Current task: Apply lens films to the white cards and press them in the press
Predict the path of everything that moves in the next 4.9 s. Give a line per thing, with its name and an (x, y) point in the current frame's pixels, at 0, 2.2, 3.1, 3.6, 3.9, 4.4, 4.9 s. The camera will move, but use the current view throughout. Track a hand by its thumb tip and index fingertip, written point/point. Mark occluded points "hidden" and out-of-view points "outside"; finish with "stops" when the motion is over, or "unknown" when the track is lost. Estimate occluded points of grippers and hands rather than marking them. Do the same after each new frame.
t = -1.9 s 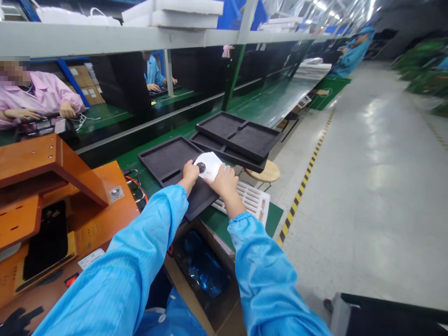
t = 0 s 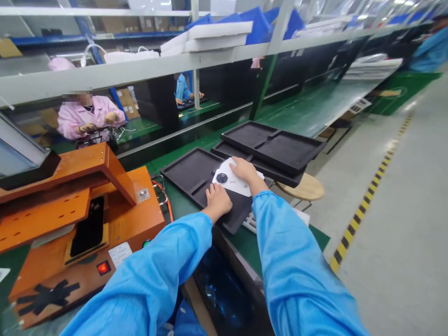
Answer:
stack of white cards: (234, 179) (257, 193) stops
white card with black lens: hidden (82, 253) (104, 233) (108, 228) (97, 255) (115, 273) (125, 273)
left hand: (260, 198)/(255, 182) outside (120, 211)/(121, 209) (127, 206)/(125, 208) (123, 242)/(118, 253) (136, 279)/(137, 286) (143, 283)/(147, 289)
right hand: (264, 162)/(266, 156) (216, 233)/(220, 229) (140, 208)/(149, 212) (140, 203)/(148, 205) (129, 242)/(144, 243) (147, 274)/(158, 277) (158, 282)/(167, 288)

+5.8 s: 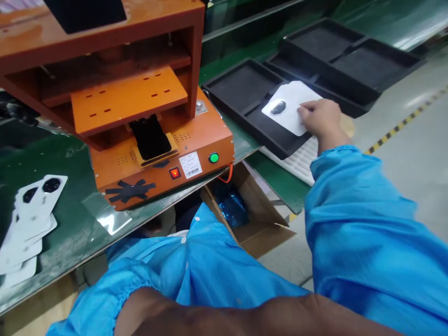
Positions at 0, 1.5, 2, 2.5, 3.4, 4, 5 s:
stack of white cards: (302, 99) (283, 93) hidden hidden hidden hidden hidden
white card with black lens: (288, 112) (272, 107) hidden hidden hidden hidden hidden
clear plastic film: (112, 215) (112, 215) (112, 215) (112, 215) (85, 297) (93, 299) (108, 284)
right hand: (333, 110)/(333, 107) (306, 103)/(344, 91) unknown

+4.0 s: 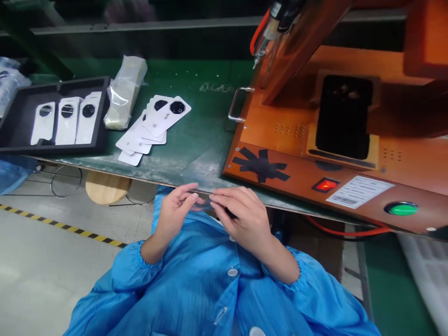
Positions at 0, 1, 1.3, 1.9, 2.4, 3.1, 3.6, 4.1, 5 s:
white card with black lens: (167, 116) (167, 116) (167, 116) (167, 116) (167, 116) (167, 116) (159, 121) (182, 125) (199, 138)
clear plastic film: (201, 197) (216, 196) (225, 198) (323, 250) (388, 256) (233, 193) (210, 166) (193, 145) (208, 143)
left hand: (235, 190)/(234, 186) (246, 200)/(254, 200) (249, 204)/(255, 206) (353, 268)/(353, 273) (374, 261)/(348, 260) (262, 196)/(251, 201) (207, 136)/(198, 123) (198, 116)/(195, 118) (245, 182)/(233, 148)
right hand: (249, 198)/(242, 198) (249, 198)/(248, 194) (260, 200)/(253, 202) outside (441, 312)/(440, 308) (280, 200)/(280, 186) (247, 167)/(249, 175) (229, 132)/(237, 146) (225, 120)/(234, 131)

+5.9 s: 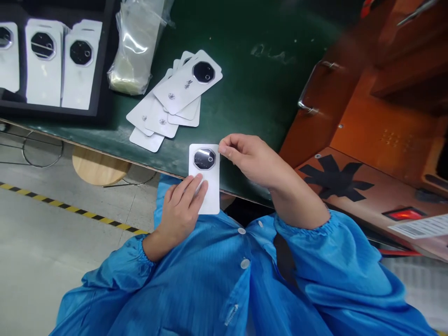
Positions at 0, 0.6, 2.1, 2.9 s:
white card with black lens: (204, 178) (206, 177) (202, 174) outside
left hand: (232, 195)/(242, 181) (233, 196)/(244, 180) (228, 197)/(241, 179) (265, 168)/(271, 157)
right hand: (255, 146)/(258, 155) (248, 150)/(250, 158) (256, 154)/(254, 144) outside

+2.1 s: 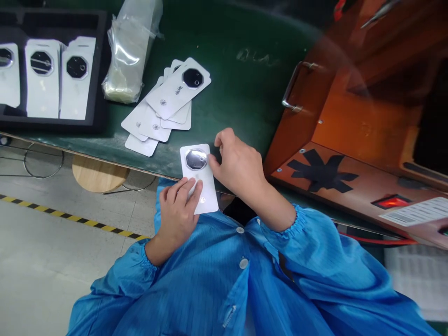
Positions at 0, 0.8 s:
white card with black lens: (199, 177) outside
left hand: (226, 199)/(238, 180) (261, 168)/(265, 157)
right hand: (250, 155)/(248, 145) outside

